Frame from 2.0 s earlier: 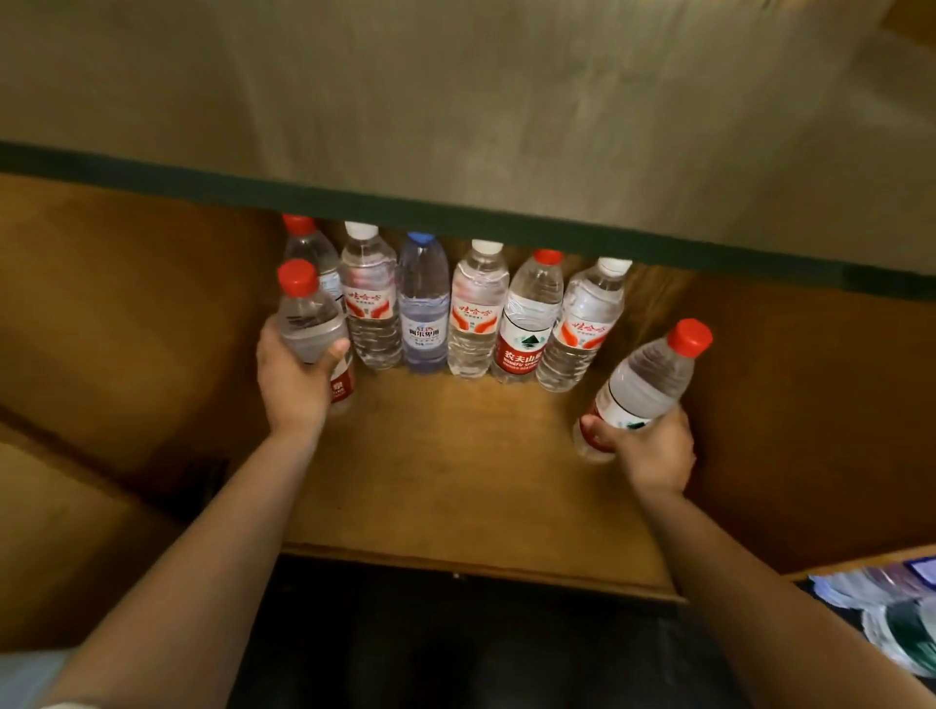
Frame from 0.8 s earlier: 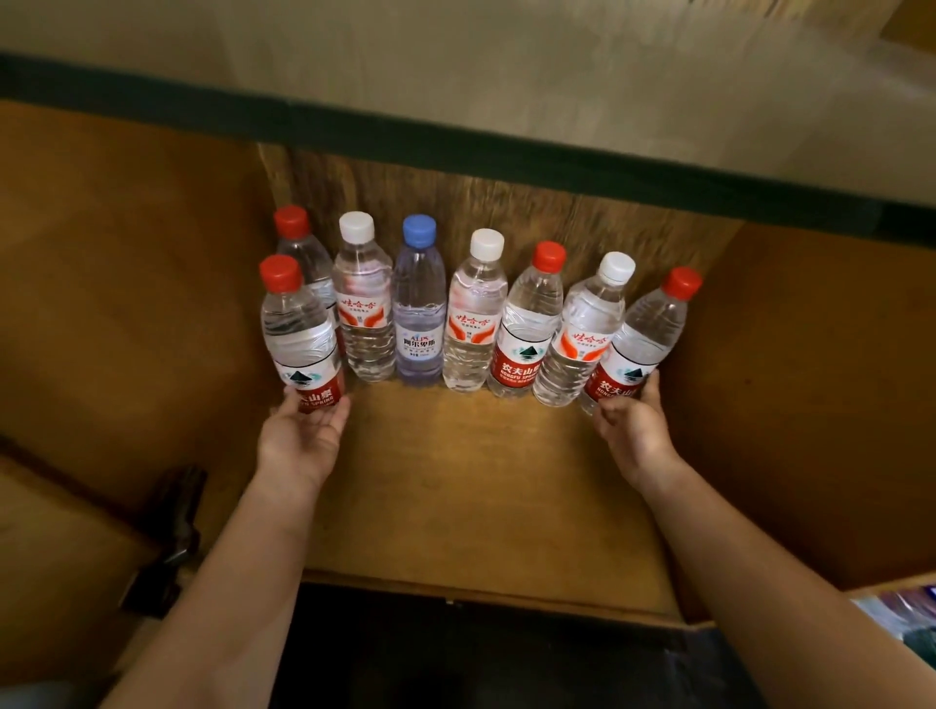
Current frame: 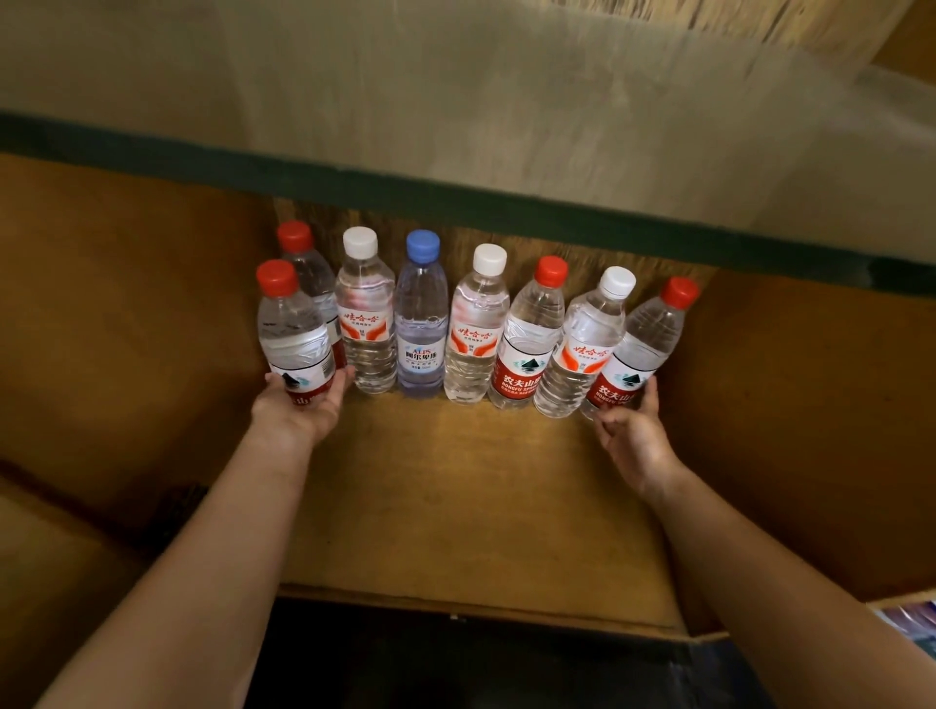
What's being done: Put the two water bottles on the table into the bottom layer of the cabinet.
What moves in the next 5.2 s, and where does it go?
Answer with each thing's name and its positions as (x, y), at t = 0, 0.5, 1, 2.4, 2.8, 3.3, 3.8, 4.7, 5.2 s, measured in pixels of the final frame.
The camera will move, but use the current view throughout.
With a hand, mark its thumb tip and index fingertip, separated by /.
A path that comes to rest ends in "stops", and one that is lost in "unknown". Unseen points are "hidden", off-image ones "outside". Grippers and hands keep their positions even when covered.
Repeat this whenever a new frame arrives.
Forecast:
red-capped water bottle: hidden hidden hidden outside outside outside outside (378, 447) (359, 366)
red-capped water bottle: hidden hidden hidden outside outside outside outside (522, 489) (433, 379)
left hand: (284, 369)/(318, 364) (279, 373)/(319, 357) (442, 518)/(460, 506) outside outside outside outside/(668, 673) (412, 485)/(366, 414) (380, 399)/(337, 335)
right hand: (599, 425)/(641, 368) (597, 426)/(640, 369) (637, 544)/(619, 511) outside outside outside outside (496, 538)/(522, 470) (403, 423)/(444, 367)

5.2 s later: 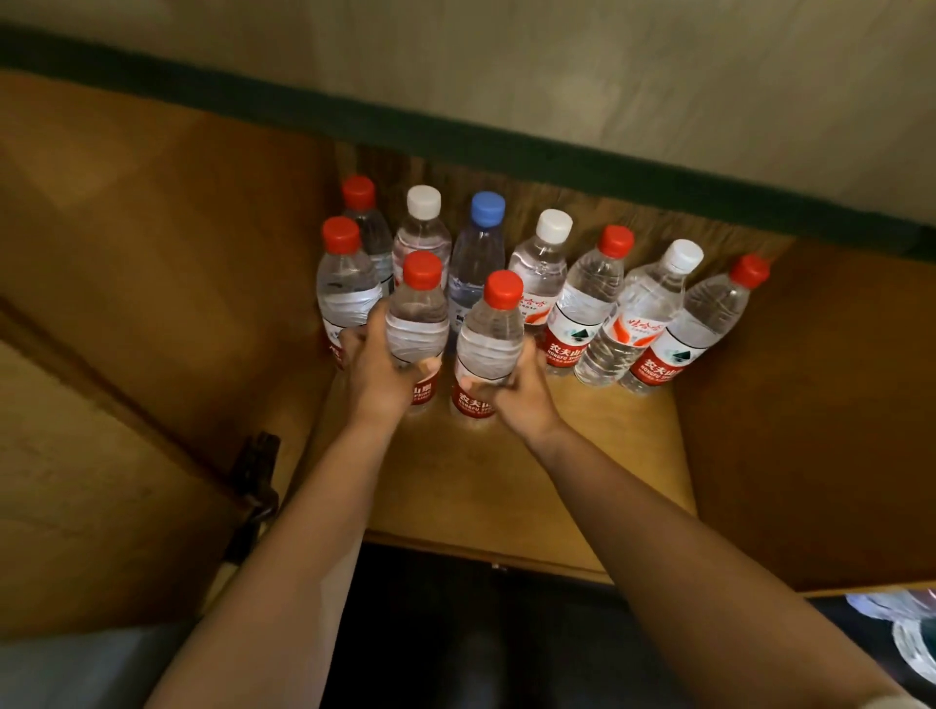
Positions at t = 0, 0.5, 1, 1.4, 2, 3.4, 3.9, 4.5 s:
red-capped water bottle: (417, 329) (413, 331) (412, 306) stops
red-capped water bottle: (488, 345) (482, 340) (473, 318) stops
left hand: (434, 362)/(393, 296) (438, 410)/(413, 374) (436, 379)/(425, 339) (437, 385)/(425, 340) (448, 459)/(442, 432) outside outside outside
right hand: (455, 386)/(495, 333) (447, 374)/(488, 332) (442, 355)/(485, 316) (446, 359)/(487, 315) (509, 463)/(526, 417) outside outside outside

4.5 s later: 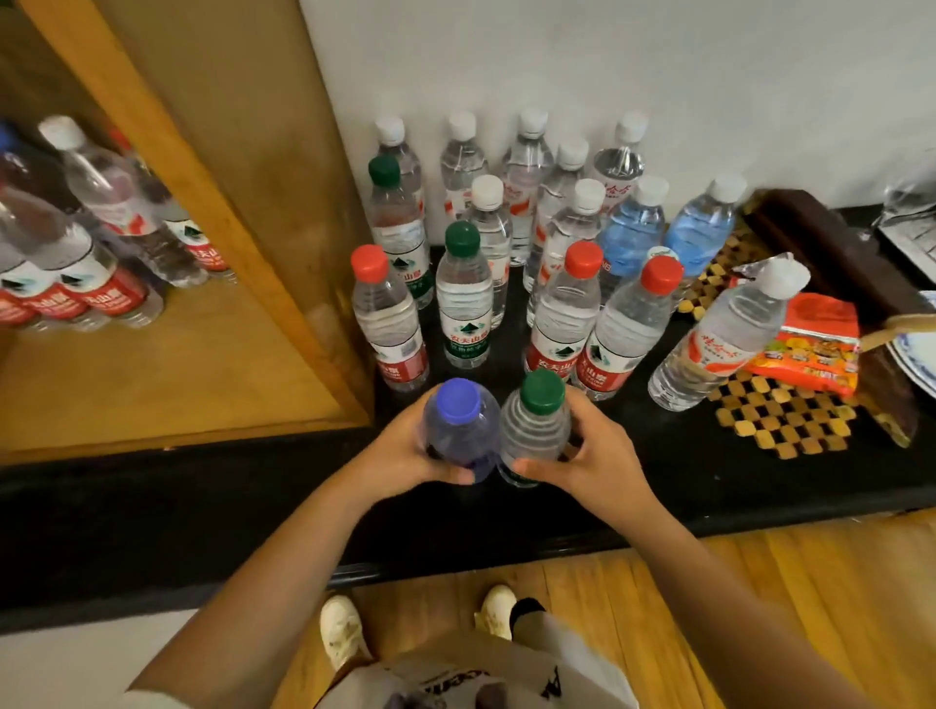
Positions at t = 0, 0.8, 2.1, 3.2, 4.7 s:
blue-capped bottle with dark blue label: (461, 428) (47, 369) (101, 271) (98, 241) (105, 242)
green-capped water bottle: (534, 427) (128, 346) (166, 282) (169, 244) (168, 237)
left hand: (464, 486)/(477, 403) (137, 420)/(130, 355) (170, 332)/(136, 321) (168, 297)/(157, 314) (282, 446)/(293, 432)
right hand: (508, 464)/(529, 385) (159, 394)/(166, 321) (180, 333)/(206, 277) (184, 294)/(214, 248) (394, 447)/(374, 425)

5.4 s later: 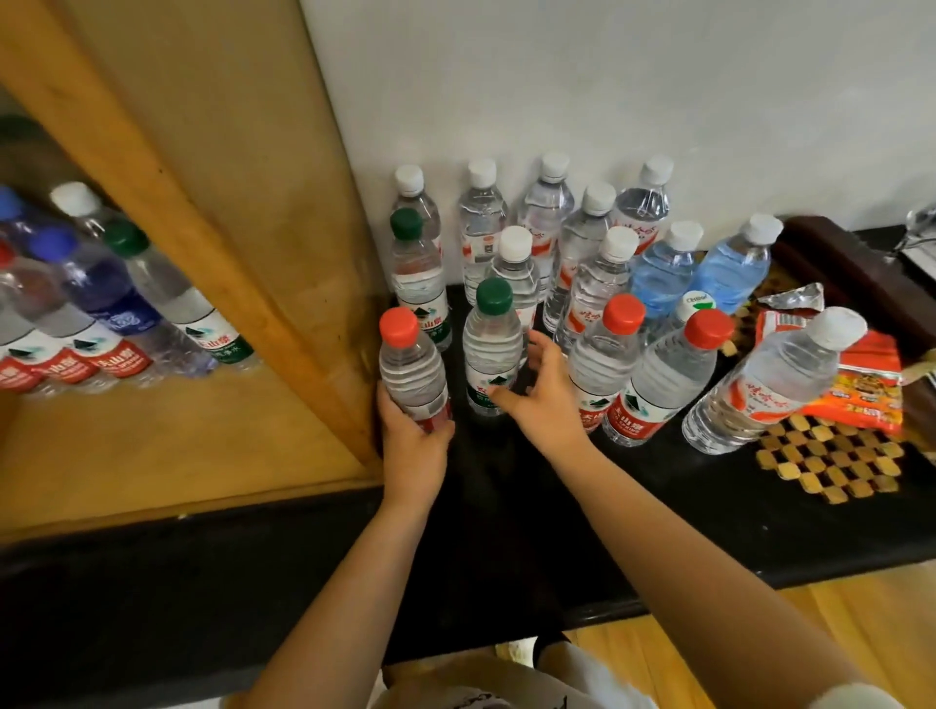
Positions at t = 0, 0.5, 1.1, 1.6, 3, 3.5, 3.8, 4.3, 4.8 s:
red-capped water bottle: (414, 371) (431, 378) (420, 481) (170, 527) (220, 318) (237, 326) (243, 313) (252, 291) (254, 292)
green-capped water bottle: (493, 348) (492, 348) (498, 466) (266, 549) (263, 329) (288, 326) (272, 323) (285, 294) (297, 287)
left hand: (455, 416)/(395, 366) (465, 406)/(401, 364) (468, 523)/(421, 448) (237, 557)/(205, 480) (268, 353)/(215, 322) (249, 377)/(238, 361) (249, 355)/(273, 359) (258, 324)/(282, 332) (248, 312)/(267, 312)
right hand: (483, 393)/(523, 333) (467, 378)/(503, 330) (476, 505)/(503, 455) (297, 588)/(309, 520) (259, 361)/(312, 322) (308, 385)/(348, 381) (302, 359)/(312, 368) (322, 322)/(315, 337) (336, 299)/(320, 306)

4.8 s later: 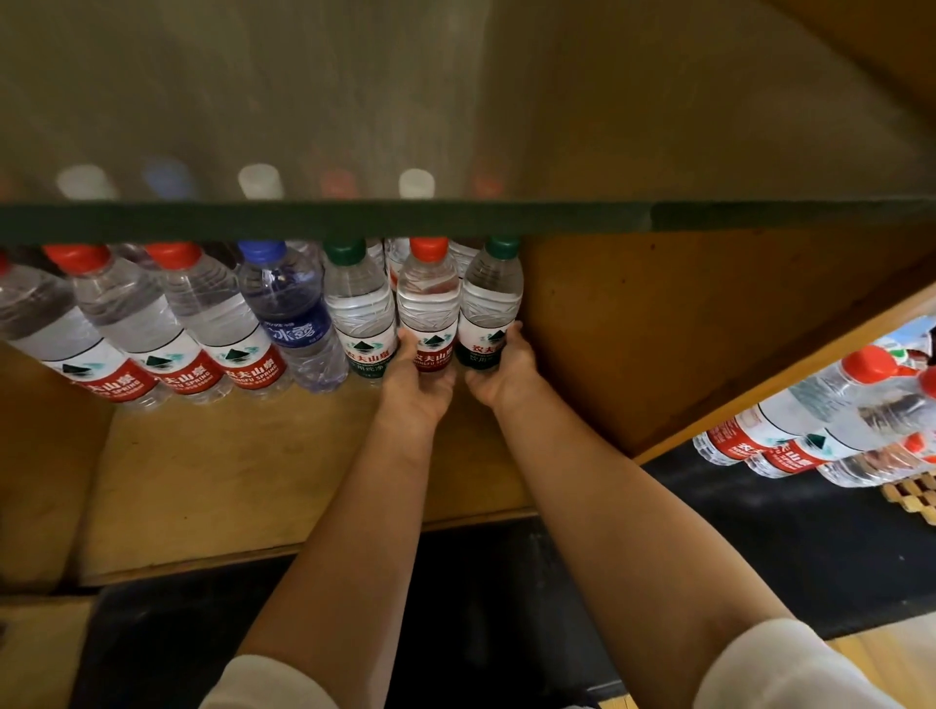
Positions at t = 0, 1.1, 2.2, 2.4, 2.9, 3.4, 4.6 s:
red-capped water bottle: (787, 406) (787, 406) (787, 406) (801, 398) (779, 416) (751, 534) (27, 483)
red-capped water bottle: (841, 428) (841, 428) (841, 428) (853, 414) (826, 436) (791, 526) (229, 463)
left hand: (417, 325)/(424, 325) (447, 441)/(457, 423) (833, 456)/(748, 377) (888, 444)/(765, 370) (819, 445)/(762, 387) (806, 576)/(727, 490) (86, 496)/outside
right hand: (508, 317)/(473, 320) (477, 448)/(473, 441) (836, 469)/(865, 435) (841, 437)/(852, 397) (814, 474)/(840, 417) (762, 573)/(786, 498) (185, 534)/(220, 438)

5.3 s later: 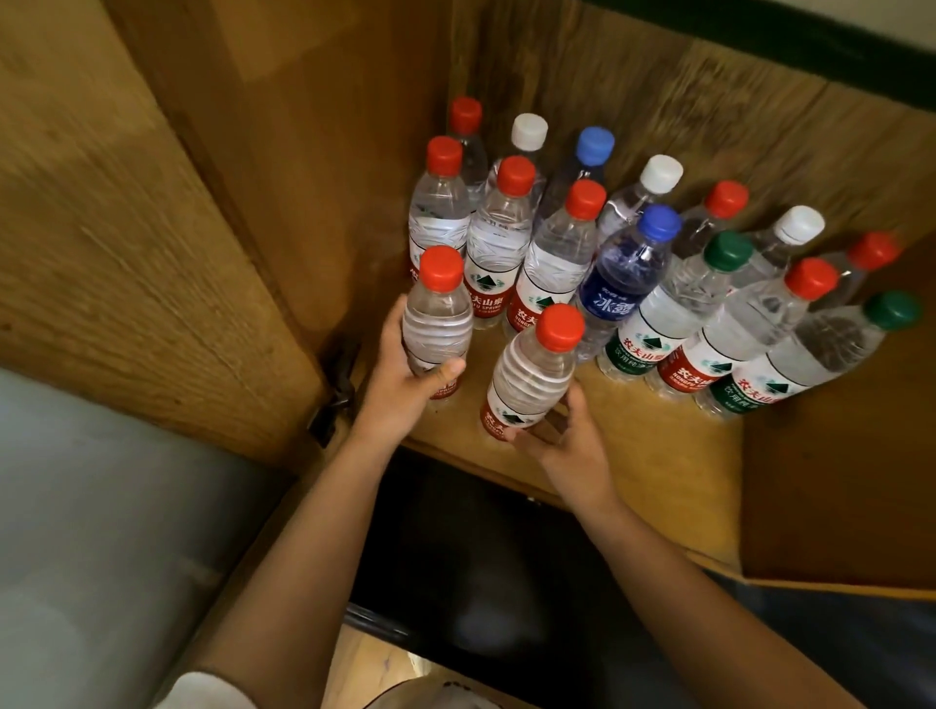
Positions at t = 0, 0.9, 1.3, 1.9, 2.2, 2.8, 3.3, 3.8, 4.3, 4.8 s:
red-capped water bottle: (436, 322) (424, 267) (421, 267) (415, 265) (413, 264) (409, 270) (409, 270) hidden hidden hidden
red-capped water bottle: (529, 374) (490, 299) (485, 292) (478, 286) (476, 285) (471, 290) (471, 290) hidden hidden hidden
left hand: (471, 366)/(423, 307) (432, 331)/(400, 299) (443, 360)/(402, 311) (448, 357)/(393, 300) (448, 342)/(391, 295) (461, 381)/(426, 334) (689, 596)/(722, 598) outside outside outside
right hand: (502, 433)/(535, 373) (463, 358)/(509, 296) (457, 350)/(500, 292) (451, 346)/(496, 289) (451, 343)/(493, 286) (480, 377)/(517, 316) (766, 640)/(766, 612) outside outside outside

